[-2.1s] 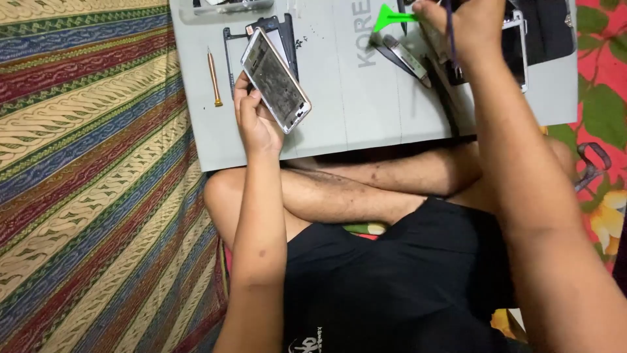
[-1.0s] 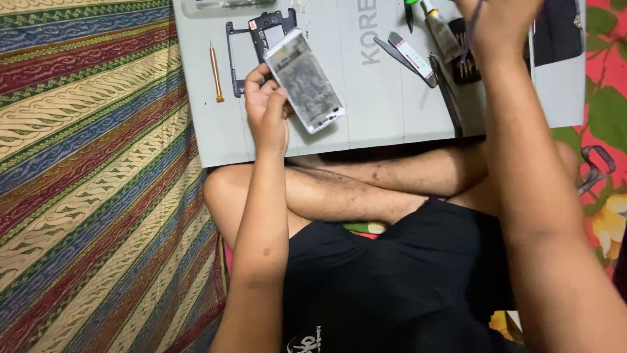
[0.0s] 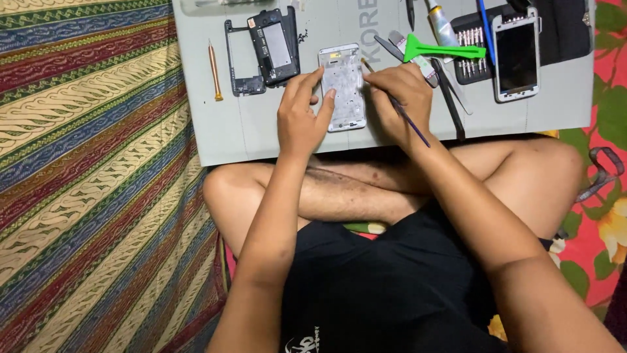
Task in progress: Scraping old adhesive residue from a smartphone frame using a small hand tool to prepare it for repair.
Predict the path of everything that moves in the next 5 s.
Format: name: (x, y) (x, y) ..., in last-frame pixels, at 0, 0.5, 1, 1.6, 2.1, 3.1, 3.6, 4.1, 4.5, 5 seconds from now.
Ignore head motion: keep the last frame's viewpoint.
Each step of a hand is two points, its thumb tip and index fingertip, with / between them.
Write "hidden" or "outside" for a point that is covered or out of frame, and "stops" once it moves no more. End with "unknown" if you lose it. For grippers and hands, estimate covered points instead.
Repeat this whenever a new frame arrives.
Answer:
green plastic pry tool: (443, 51) (443, 51) (443, 51) (443, 51) (443, 51) (443, 51) (443, 51) (443, 51) (443, 51) (421, 39)
thin dark blue brush: (396, 103) (381, 96) (398, 101) (403, 98) (408, 95) (408, 93) (374, 106) (375, 104) (374, 63) (369, 69)
left hand: (331, 93)/(322, 70) (338, 103)/(326, 76) (335, 99)/(328, 76) (334, 99)/(330, 78) (348, 101)/(347, 98) (315, 78)/(304, 79) (324, 84)/(316, 63) (326, 86)/(320, 65) (322, 86)/(321, 64) (343, 101)/(337, 81)
right hand: (375, 89)/(368, 79) (363, 86)/(360, 78) (374, 103)/(374, 103) (377, 94)/(376, 95) (380, 86)/(377, 85) (382, 76)/(380, 71) (358, 93)/(353, 75) (358, 89)/(355, 78) (371, 74)/(368, 43) (425, 53)/(431, 37)

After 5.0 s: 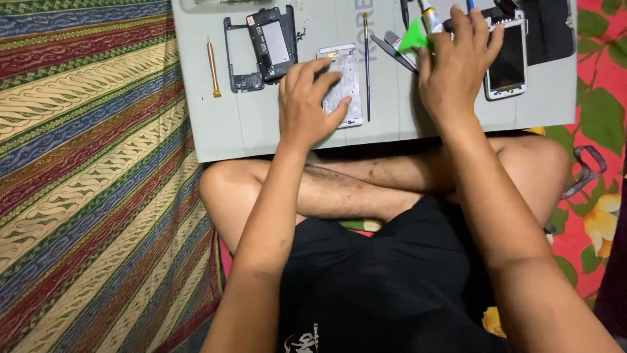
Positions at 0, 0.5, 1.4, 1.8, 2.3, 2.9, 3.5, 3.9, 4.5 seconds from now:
silver smartphone frame: (341, 85) (345, 87) (344, 88) (349, 84) (348, 86) (350, 86) (354, 99) stops
green plastic pry tool: (423, 38) (353, 106) (354, 85) (380, 59) (424, 33) (423, 35) (426, 48) stops
flat metal scraper with white label: (404, 51) (404, 51) (404, 51) (404, 51) (404, 51) (413, 48) (379, 83) (365, 78) (361, 76)
left hand: (345, 98)/(340, 78) (322, 91)/(328, 55) (324, 90)/(325, 53) (328, 89)/(325, 51) (348, 92)/(337, 64) (357, 98)/(342, 70) (354, 105)/(348, 68) (355, 107)/(348, 63) (357, 111)/(347, 65)
right hand: (426, 52)/(432, 37) (360, 123)/(357, 105) (360, 104)/(359, 85) (384, 70)/(386, 52) (435, 52)/(433, 37) (419, 51)/(422, 47) (380, 93)/(380, 77) (370, 96)/(368, 79) (368, 100)/(368, 81)

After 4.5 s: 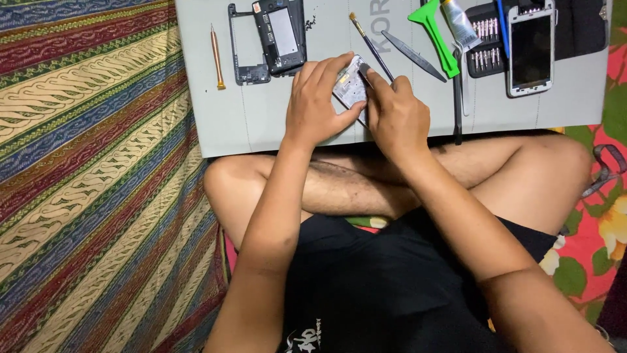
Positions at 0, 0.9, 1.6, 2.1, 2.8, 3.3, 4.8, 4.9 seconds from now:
silver smartphone frame: (359, 92) (372, 98) (362, 94) (357, 93) (366, 99) (356, 94) (395, 80) (395, 80)
flat metal scraper with white label: (366, 72) (377, 61) (367, 67) (360, 68) (374, 72) (366, 79) stops
right hand: (372, 92)/(373, 72) (388, 66)/(383, 60) (379, 79)/(380, 73) (373, 91)/(373, 62) (378, 76)/(378, 70) (368, 89)/(374, 70) (364, 91)/(368, 73) (364, 91)/(368, 73)

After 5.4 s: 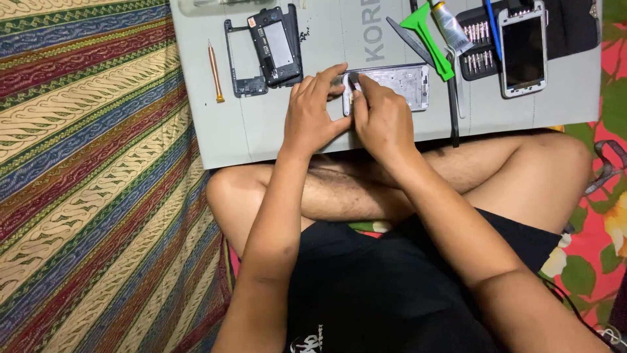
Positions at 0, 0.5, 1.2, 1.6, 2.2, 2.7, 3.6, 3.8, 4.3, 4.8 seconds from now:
silver smartphone frame: (388, 85) (387, 86) (375, 90) (379, 91) stops
flat metal scraper with white label: (356, 86) (366, 72) (383, 79) (390, 73) (384, 72) (409, 94) (384, 93) (381, 97) (383, 86) (384, 85)
left hand: (348, 114)/(346, 66) (353, 117)/(345, 65) (338, 69)/(335, 70) (343, 73)/(342, 68) (346, 77)/(334, 80) (367, 123)/(359, 74) stops
right hand: (359, 95)/(362, 79) (367, 79)/(368, 60) (384, 85)/(386, 69) (390, 78)/(393, 65) (389, 79)/(388, 66) (424, 99)/(415, 82) (393, 97)/(389, 88) (392, 102)/(386, 91) (389, 97)/(387, 84) (390, 95)/(387, 82)

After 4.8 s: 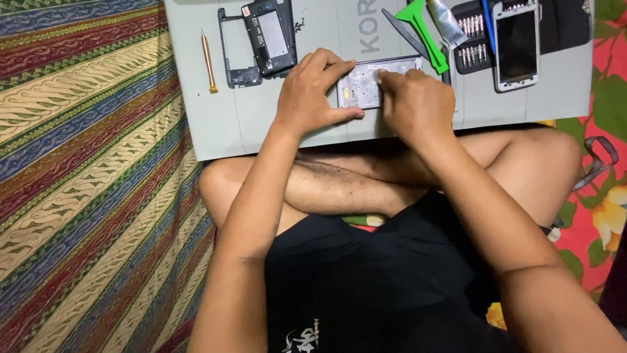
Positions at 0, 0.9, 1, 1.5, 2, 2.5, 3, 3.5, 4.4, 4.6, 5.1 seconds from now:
flat metal scraper with white label: (380, 75) (367, 87) (383, 76) (384, 80) (378, 88) (369, 95) (369, 96) (372, 88) (365, 89) (369, 82) (369, 81)
right hand: (387, 85)/(383, 72) (379, 94)/(377, 80) (386, 89)/(384, 75) (387, 93)/(383, 81) (387, 97)/(380, 93) (383, 101)/(377, 97) (385, 104)/(378, 98) (382, 100)/(376, 94) (377, 95)/(372, 90) (378, 91)/(373, 85) (379, 90)/(373, 84)

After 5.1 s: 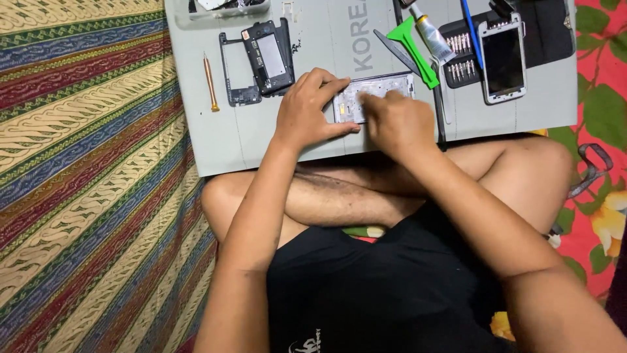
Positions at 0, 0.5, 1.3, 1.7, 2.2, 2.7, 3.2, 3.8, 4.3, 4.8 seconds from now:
flat metal scraper with white label: (362, 97) (372, 92) (373, 92) (415, 82) (395, 131) (387, 122) (374, 133) (367, 130) (365, 132) (362, 119)
right hand: (372, 105)/(367, 100) (378, 106)/(372, 102) (379, 106)/(375, 104) (410, 95)/(415, 53) (387, 123)/(394, 133) (380, 121)/(383, 127) (370, 132)/(374, 136) (361, 130)/(365, 133) (360, 142)/(363, 133) (373, 142)/(358, 117)

